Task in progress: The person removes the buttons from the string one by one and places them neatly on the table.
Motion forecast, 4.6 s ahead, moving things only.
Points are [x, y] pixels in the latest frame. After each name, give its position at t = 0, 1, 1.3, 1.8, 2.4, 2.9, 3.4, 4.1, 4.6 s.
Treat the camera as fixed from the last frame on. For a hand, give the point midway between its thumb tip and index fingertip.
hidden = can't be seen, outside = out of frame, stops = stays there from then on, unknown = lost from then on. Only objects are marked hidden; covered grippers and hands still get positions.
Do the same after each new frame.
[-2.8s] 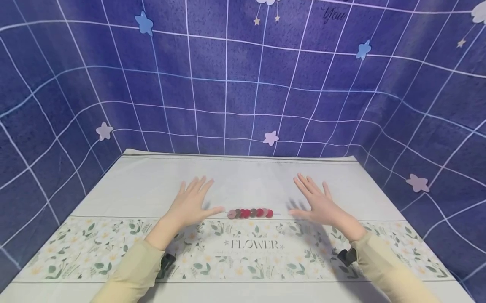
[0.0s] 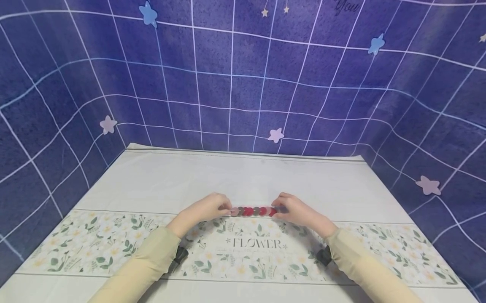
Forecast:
red button: [273, 212] [273, 212] [273, 211] [276, 211] [277, 209] [280, 209] [283, 209] [287, 209] [289, 210]
right hand: [268, 211] [265, 215] [265, 214] [267, 213] [269, 212] [271, 212] [274, 212] [278, 211] [281, 211]

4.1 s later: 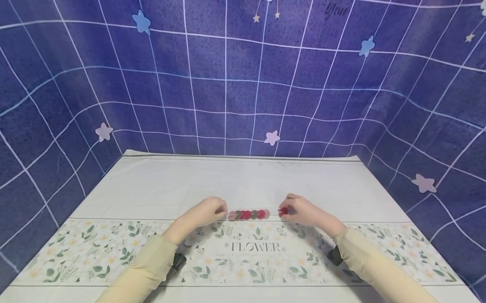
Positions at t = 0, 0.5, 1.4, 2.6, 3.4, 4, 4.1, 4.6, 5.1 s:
right hand: [275, 214] [278, 213] [281, 213] [279, 209] [266, 210] [261, 211] [260, 212] [257, 215] [257, 216]

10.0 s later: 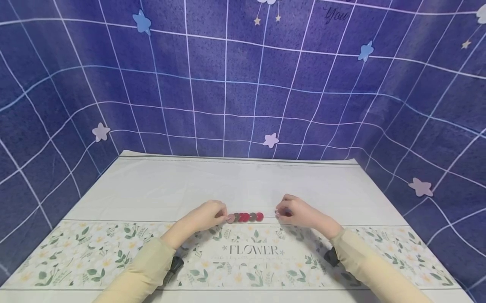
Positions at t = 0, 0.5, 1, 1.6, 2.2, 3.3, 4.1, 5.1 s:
pink button: [278, 214] [279, 213] [281, 213] [283, 213] [287, 211] [295, 212] stops
right hand: [272, 215] [274, 214] [276, 213] [278, 214] [281, 213] [289, 212] [292, 213] [290, 216]

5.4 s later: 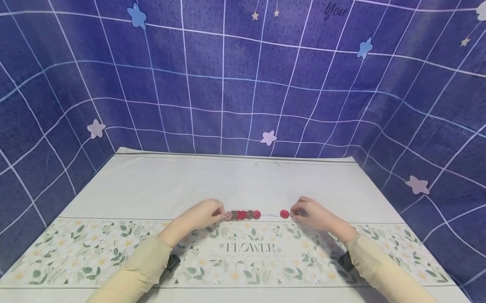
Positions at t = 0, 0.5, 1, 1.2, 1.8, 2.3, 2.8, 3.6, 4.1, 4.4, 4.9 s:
right hand: [287, 215] [286, 214] [287, 211] [289, 211] [284, 205] [276, 204] [270, 204] [258, 206] [252, 212] [249, 213] [249, 216]

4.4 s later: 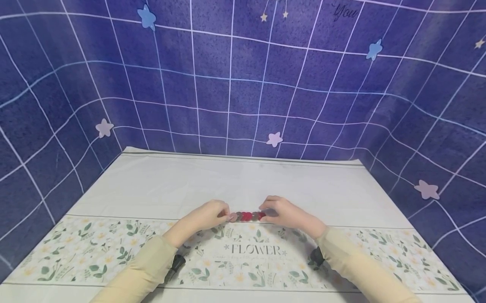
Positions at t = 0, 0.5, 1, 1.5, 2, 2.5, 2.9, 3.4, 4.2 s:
red button: [261, 215] [262, 216] [262, 216] [263, 216] [264, 216] [268, 215] [270, 214] [273, 213] [278, 212]
right hand: [255, 215] [254, 218] [253, 218] [254, 219] [256, 218] [260, 218] [263, 217] [266, 216] [270, 215]

